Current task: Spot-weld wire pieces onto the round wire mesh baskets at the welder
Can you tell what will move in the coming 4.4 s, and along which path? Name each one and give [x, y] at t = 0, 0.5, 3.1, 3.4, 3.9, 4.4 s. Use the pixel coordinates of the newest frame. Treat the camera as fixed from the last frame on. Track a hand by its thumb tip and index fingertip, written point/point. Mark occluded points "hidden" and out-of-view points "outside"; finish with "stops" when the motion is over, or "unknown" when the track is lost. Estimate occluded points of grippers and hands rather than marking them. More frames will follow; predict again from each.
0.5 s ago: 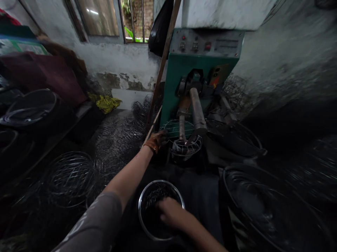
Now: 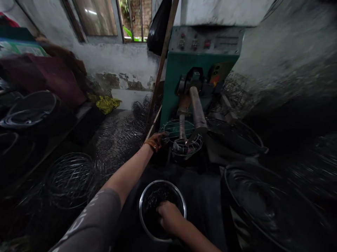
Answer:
right hand: [163, 220]/[157, 218] [156, 218]/[156, 212] [176, 173]/[174, 168] [157, 225]/[154, 220] [161, 220]/[156, 212] [163, 201]/[162, 198]

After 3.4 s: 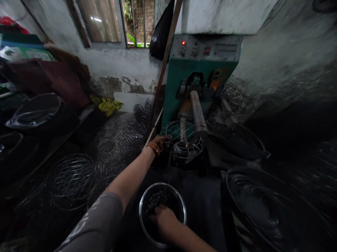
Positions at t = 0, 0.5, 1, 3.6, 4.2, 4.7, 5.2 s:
small bent wire piece: hidden hidden [164, 199] [189, 153] stops
left hand: [168, 133]/[169, 134] [172, 137]/[169, 135] [171, 138]/[166, 137] [174, 142]/[170, 140] [175, 141]/[170, 138] [174, 139]/[169, 137] [173, 138]/[170, 137]
right hand: [157, 229]/[154, 224] [161, 224]/[156, 216] [163, 204]/[162, 201] [187, 155]/[188, 157] stops

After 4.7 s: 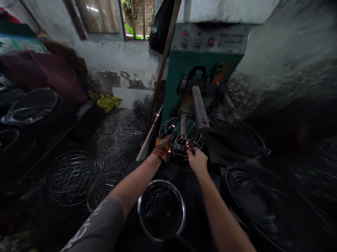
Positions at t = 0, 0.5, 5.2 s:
round wire mesh basket: [182, 137] [182, 137] [184, 151]
left hand: [173, 136]/[168, 134] [172, 135]/[169, 134] [173, 156]/[170, 139]
right hand: [187, 150]/[187, 151] [189, 152]/[187, 151] [196, 149]/[198, 154]

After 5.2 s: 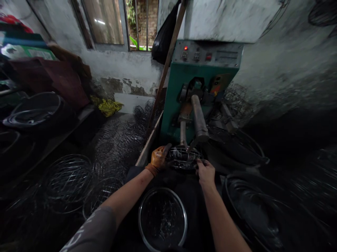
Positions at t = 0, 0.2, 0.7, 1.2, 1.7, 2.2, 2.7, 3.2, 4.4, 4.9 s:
left hand: [173, 162]/[170, 145] [169, 163]/[164, 147] [171, 160]/[170, 146] [174, 160]/[173, 145] [169, 162]/[164, 147] [169, 162]/[164, 149] [174, 160]/[171, 146] [178, 160]/[174, 144] [183, 164]/[180, 146] [186, 163]/[183, 146]

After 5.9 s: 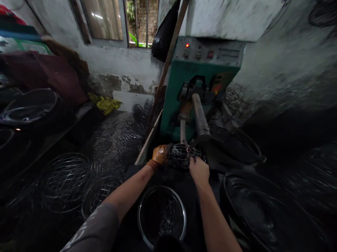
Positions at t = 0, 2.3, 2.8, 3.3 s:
left hand: [173, 160]/[172, 144] [181, 159]/[179, 144] [181, 161]/[181, 145] [169, 161]/[165, 147]
right hand: [192, 158]/[192, 160] [199, 158]/[202, 164] [198, 158]/[201, 165] [180, 158]/[181, 158]

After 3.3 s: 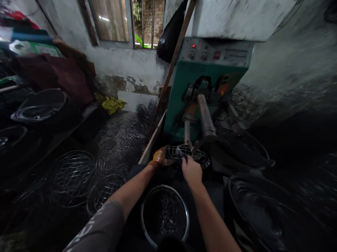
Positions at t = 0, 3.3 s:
left hand: [173, 162]/[169, 147] [179, 162]/[174, 142]
right hand: [184, 159]/[185, 159] [203, 164]/[207, 170]

